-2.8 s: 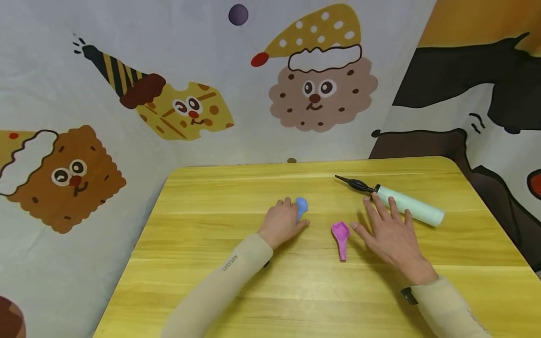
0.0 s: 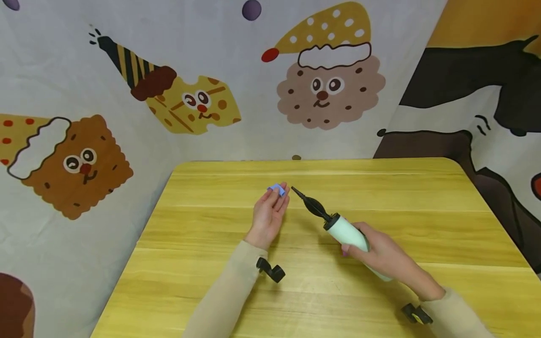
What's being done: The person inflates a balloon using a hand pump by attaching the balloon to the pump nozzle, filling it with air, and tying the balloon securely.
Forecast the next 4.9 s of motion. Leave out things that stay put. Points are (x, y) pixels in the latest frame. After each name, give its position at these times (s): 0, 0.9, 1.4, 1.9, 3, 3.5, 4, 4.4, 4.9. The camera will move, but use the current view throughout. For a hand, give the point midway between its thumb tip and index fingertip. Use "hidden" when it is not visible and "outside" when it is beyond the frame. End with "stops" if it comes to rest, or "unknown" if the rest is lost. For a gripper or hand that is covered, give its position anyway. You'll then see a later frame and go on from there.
blue balloon: (277, 190) (283, 190) (279, 187) (273, 185) (268, 180) (273, 177) (275, 176) (270, 178) (269, 176)
mint green hand pump with black nozzle: (345, 233) (334, 235) (325, 233) (321, 231) (317, 226) (316, 228) (319, 224) (317, 226) (315, 226)
right hand: (349, 238) (336, 238) (328, 237) (323, 237) (319, 230) stops

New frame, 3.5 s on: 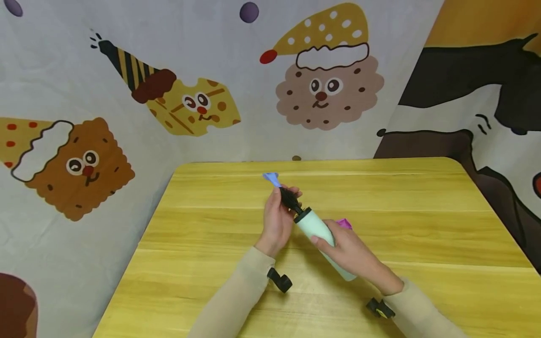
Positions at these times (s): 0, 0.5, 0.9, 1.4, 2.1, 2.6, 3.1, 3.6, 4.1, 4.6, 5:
blue balloon: (271, 177) (274, 177) (269, 179) (268, 177) (267, 178) (267, 179) (261, 181) (232, 169) (250, 172) (213, 167) (229, 173)
mint green hand pump with black nozzle: (314, 228) (318, 225) (315, 226) (314, 227) (313, 225) (312, 224) (306, 228) (300, 235) (297, 228) (303, 239) (295, 233)
left hand: (284, 187) (277, 180) (281, 182) (282, 183) (279, 183) (276, 179) (273, 185) (252, 180) (267, 187) (232, 175) (247, 185)
right hand: (316, 232) (319, 229) (317, 231) (316, 231) (315, 230) (314, 228) (308, 235) (306, 245) (303, 241) (310, 251) (304, 246)

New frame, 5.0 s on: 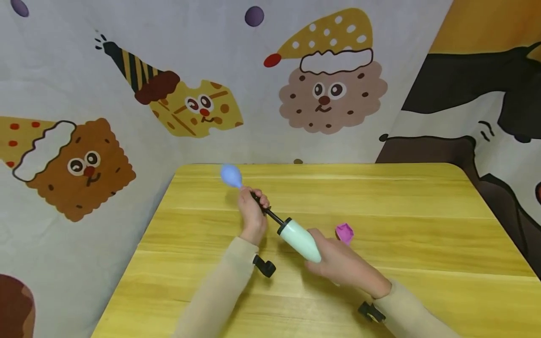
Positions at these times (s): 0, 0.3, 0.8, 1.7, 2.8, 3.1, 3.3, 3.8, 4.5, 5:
blue balloon: (231, 176) (242, 177) (213, 174) (221, 170) (236, 175) (209, 166) (216, 170) (233, 174) (216, 173) (228, 176)
mint green hand pump with black nozzle: (297, 238) (292, 232) (304, 245) (292, 233) (287, 230) (300, 243) (303, 246) (293, 237) (293, 242) (295, 241)
left hand: (249, 188) (261, 191) (233, 183) (241, 183) (253, 189) (229, 179) (234, 182) (251, 190) (234, 186) (246, 191)
right hand: (306, 250) (299, 244) (312, 258) (301, 247) (296, 244) (309, 255) (311, 259) (301, 250) stops

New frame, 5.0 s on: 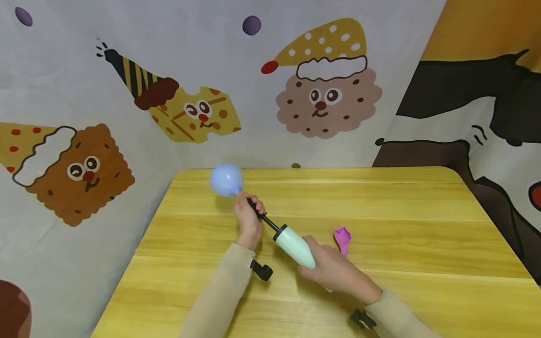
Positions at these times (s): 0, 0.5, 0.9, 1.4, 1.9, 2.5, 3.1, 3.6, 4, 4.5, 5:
blue balloon: (227, 180) (237, 180) (212, 177) (224, 180) (236, 182) (215, 176) (233, 181) (235, 188) (210, 182) (230, 188) (230, 186)
mint green hand pump with black nozzle: (292, 244) (285, 235) (292, 247) (291, 247) (285, 239) (299, 253) (293, 245) (285, 242) (298, 248) (292, 243) (285, 240)
left hand: (244, 194) (255, 197) (231, 190) (243, 197) (254, 200) (233, 193) (251, 199) (252, 204) (232, 195) (252, 205) (250, 201)
right hand: (300, 257) (291, 248) (300, 259) (298, 258) (292, 251) (307, 266) (298, 257) (289, 254) (303, 259) (296, 255) (292, 251)

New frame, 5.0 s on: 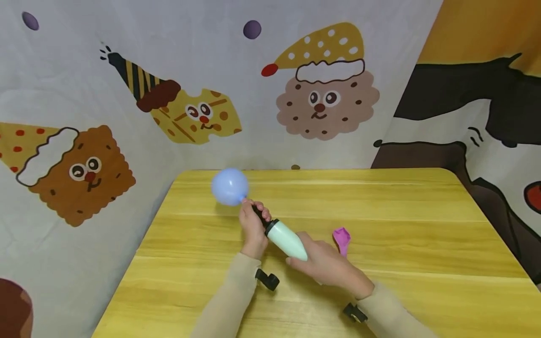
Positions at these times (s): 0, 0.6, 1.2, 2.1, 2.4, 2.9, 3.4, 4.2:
blue balloon: (230, 187) (221, 176) (233, 184) (215, 182) (227, 182) (230, 183) (207, 168) (234, 179)
mint green hand pump with black nozzle: (285, 239) (300, 250) (288, 239) (301, 249) (292, 243) (287, 237) (298, 247) (286, 240)
left hand: (251, 202) (240, 194) (255, 202) (236, 196) (247, 199) (253, 199) (227, 187) (254, 202)
right hand: (291, 251) (305, 261) (294, 250) (306, 259) (298, 255) (292, 249) (304, 258) (290, 249)

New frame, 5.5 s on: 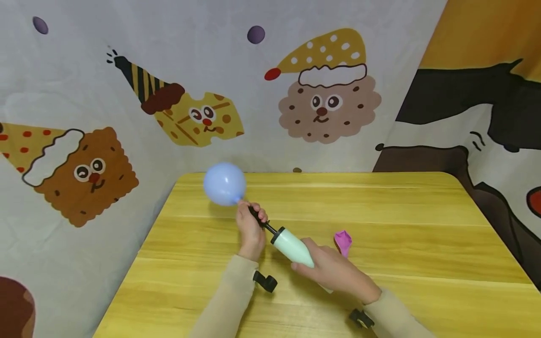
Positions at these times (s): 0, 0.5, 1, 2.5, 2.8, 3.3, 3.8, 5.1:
blue balloon: (225, 184) (235, 188) (204, 184) (208, 183) (214, 187) (231, 187) (228, 190) (231, 192)
mint green hand pump with black nozzle: (291, 247) (287, 244) (294, 252) (297, 252) (298, 257) (290, 247) stops
left hand: (245, 203) (254, 206) (224, 197) (231, 199) (237, 203) (251, 207) (247, 205) (253, 210)
right hand: (296, 256) (293, 255) (300, 261) (303, 262) (304, 265) (296, 257) (294, 254) (290, 255)

